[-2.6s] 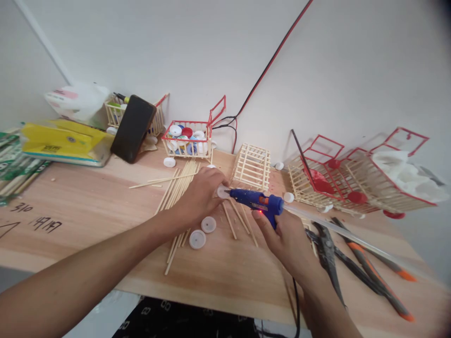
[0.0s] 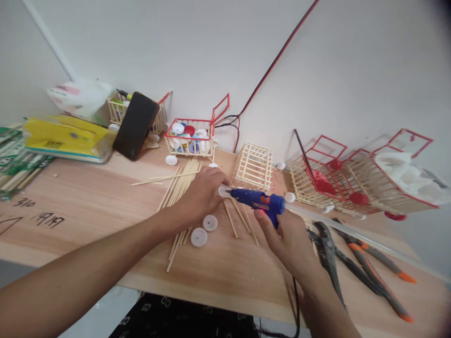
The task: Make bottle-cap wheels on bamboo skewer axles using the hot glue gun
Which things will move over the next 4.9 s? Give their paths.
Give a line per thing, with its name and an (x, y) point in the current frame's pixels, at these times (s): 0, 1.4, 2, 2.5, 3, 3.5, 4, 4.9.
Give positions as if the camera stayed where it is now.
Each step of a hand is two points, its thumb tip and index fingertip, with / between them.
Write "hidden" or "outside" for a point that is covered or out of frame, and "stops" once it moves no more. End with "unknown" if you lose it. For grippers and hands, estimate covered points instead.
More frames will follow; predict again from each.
right hand: (258, 210)/(255, 212) (254, 212)/(255, 210) (259, 211)/(258, 216) (256, 212)/(261, 222) (260, 211)/(261, 219) (258, 211)/(259, 216) (258, 211)/(256, 213) (259, 212)/(264, 224)

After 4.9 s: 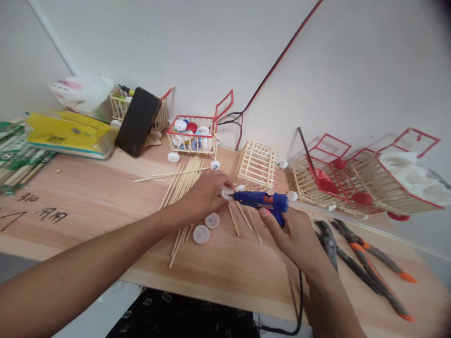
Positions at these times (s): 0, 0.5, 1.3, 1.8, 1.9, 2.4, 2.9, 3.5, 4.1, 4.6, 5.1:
right hand: (262, 210)/(267, 222) (261, 210)/(262, 217) (262, 209)/(265, 219) (261, 211)/(263, 218) (261, 211)/(263, 219) (272, 217)/(263, 222) (282, 216)/(265, 220) (277, 208)/(261, 217) (271, 212)/(271, 230) (278, 211)/(273, 230) (278, 215)/(270, 230)

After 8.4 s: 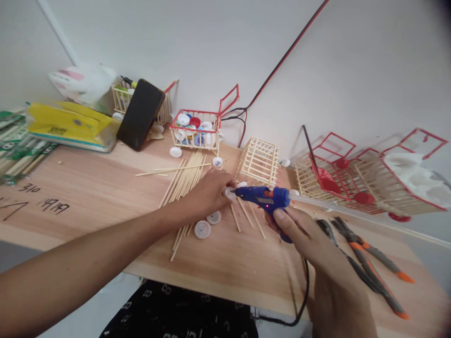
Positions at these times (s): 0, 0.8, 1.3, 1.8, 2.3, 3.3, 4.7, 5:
blue hot glue gun: (268, 199) (268, 200) (272, 198) (269, 200) (272, 198) (271, 199) (371, 221) (403, 260)
right hand: (273, 211)/(276, 229) (274, 214)/(267, 223) (278, 211)/(280, 231) (275, 213)/(271, 227) (277, 211)/(274, 229) (275, 212)/(277, 229) (383, 231)/(347, 230) (414, 262)/(380, 268)

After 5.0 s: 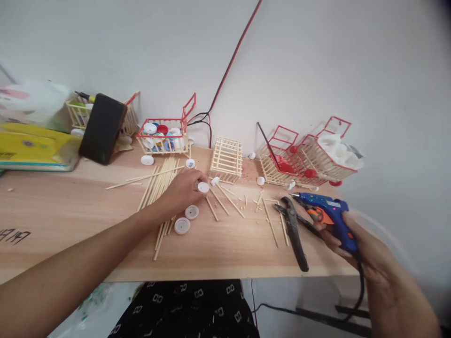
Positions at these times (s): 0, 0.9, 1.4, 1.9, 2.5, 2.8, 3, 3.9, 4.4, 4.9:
blue hot glue gun: (331, 212) (321, 222) stops
white bottle cap: (203, 187) (202, 185) (203, 183) (202, 181) (210, 189) (212, 192) stops
bamboo skewer with white cap wheel: (228, 198) (228, 198) (228, 198) (228, 197) (245, 166) (239, 170) (238, 172) (234, 174) stops
left hand: (202, 191)/(207, 186) (203, 189)/(205, 184) (204, 187)/(205, 183) (203, 185)/(206, 180) (210, 194)/(214, 189) (214, 197)/(217, 191) stops
right hand: (337, 211)/(321, 222) (324, 221)/(327, 230) (267, 205)/(267, 208) (239, 207)/(240, 211) (234, 175)/(233, 177) (227, 181)/(227, 185) (226, 183)/(226, 186) (222, 185)/(222, 187) stops

